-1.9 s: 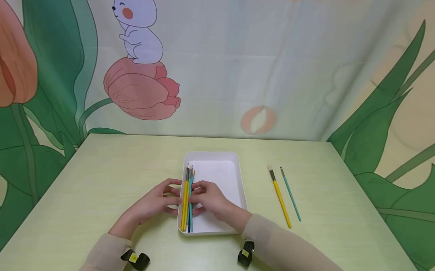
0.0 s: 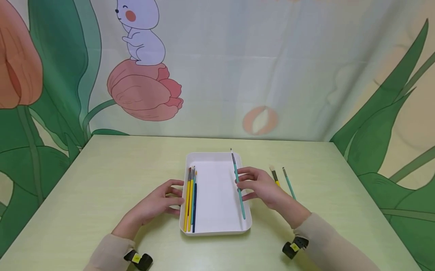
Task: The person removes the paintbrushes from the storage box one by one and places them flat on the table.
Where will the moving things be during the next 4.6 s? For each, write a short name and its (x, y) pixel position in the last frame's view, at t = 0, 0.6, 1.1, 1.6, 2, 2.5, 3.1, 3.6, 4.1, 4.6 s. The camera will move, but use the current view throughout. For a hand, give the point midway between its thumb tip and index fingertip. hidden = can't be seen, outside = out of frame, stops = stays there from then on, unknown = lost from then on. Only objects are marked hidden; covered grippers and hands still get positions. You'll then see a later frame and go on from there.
teal paintbrush: (238, 184) (257, 184) (267, 191) (269, 197) stops
right hand: (230, 173) (247, 173) (255, 179) (257, 186) (259, 188) (258, 187) (259, 185) (257, 179) (245, 169) (231, 172)

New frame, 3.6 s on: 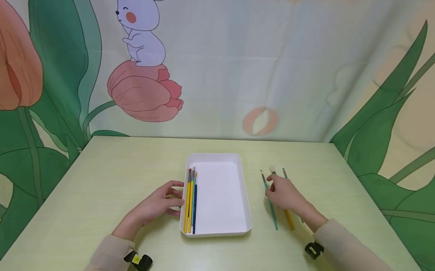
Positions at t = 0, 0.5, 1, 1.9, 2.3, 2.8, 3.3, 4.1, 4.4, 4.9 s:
right hand: (257, 180) (245, 170) (231, 173) (204, 184) (198, 186) (193, 187) (188, 188) (186, 190) (187, 188) (192, 188)

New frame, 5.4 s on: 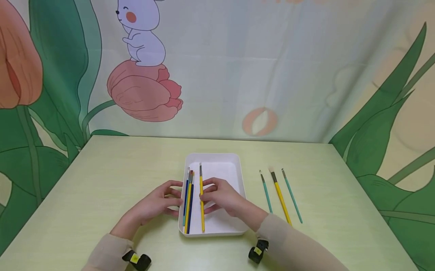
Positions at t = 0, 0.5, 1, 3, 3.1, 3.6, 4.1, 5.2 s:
yellow paintbrush with pale tip: (202, 197) (213, 195) (228, 190) (257, 197) (257, 197) (258, 197) stops
right hand: (197, 185) (206, 182) (219, 179) (246, 186) (246, 186) (246, 187) (247, 186) (242, 172)

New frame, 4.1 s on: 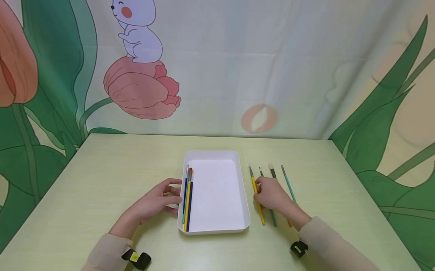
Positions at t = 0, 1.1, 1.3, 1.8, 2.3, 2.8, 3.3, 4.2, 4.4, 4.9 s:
right hand: (247, 184) (241, 169) (237, 169) (218, 173) (199, 182) (191, 182) (185, 184) (181, 191) (182, 191) (185, 189)

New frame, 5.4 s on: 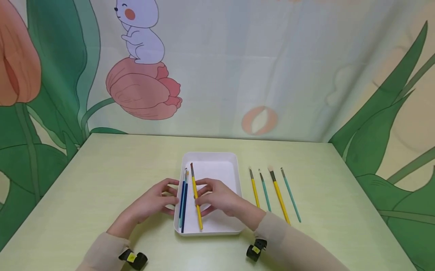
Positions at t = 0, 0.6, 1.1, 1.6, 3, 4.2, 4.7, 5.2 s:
white plastic tray: (209, 193) (207, 193) (205, 193) (202, 193) stops
yellow paintbrush with brown tip: (196, 196) (212, 193) (220, 193) (230, 188) (244, 194) (243, 197) (243, 197) (241, 192)
left hand: (180, 184) (178, 184) (176, 184) (173, 184) stops
right hand: (192, 186) (206, 184) (214, 184) (223, 179) (236, 185) (235, 189) (235, 187) (236, 180)

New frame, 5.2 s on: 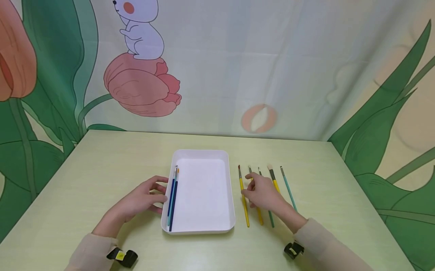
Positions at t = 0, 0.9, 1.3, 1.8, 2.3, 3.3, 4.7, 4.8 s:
right hand: (236, 179) (213, 179) (202, 182) (190, 186) (181, 186) (177, 183) (171, 189) (172, 189)

